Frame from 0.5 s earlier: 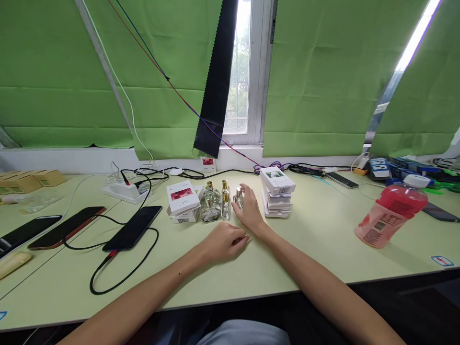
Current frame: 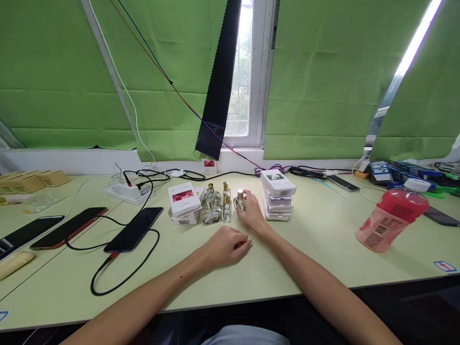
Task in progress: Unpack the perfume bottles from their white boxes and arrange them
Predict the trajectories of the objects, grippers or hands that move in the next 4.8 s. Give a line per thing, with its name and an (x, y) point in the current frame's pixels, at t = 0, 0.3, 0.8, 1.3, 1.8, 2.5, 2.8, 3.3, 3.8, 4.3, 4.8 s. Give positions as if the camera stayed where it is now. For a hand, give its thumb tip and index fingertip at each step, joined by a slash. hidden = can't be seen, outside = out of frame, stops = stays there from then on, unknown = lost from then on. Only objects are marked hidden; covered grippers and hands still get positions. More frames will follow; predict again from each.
white perfume box with green picture: (277, 183) (277, 183) (277, 183) (277, 183) (277, 183) (277, 183) (277, 183) (277, 181) (271, 176) (241, 185) (230, 194)
left hand: (249, 242)/(236, 252) (250, 242)/(236, 252) (250, 243)/(237, 253) (249, 243)/(236, 252) (250, 243)/(237, 253) (248, 243)/(235, 251) (248, 244)/(235, 251) (249, 244)/(236, 251) (249, 242)/(237, 251) (233, 206)/(228, 202) (221, 198)/(214, 188)
right hand: (240, 208)/(240, 194) (242, 207)/(241, 193) (249, 209)/(242, 193) (245, 205)/(246, 187) (242, 203)/(244, 187) (274, 180)/(274, 170) (273, 179)/(279, 172) (270, 183)/(277, 175) (264, 179)/(270, 173) (242, 192)/(246, 186) (240, 196)/(241, 192)

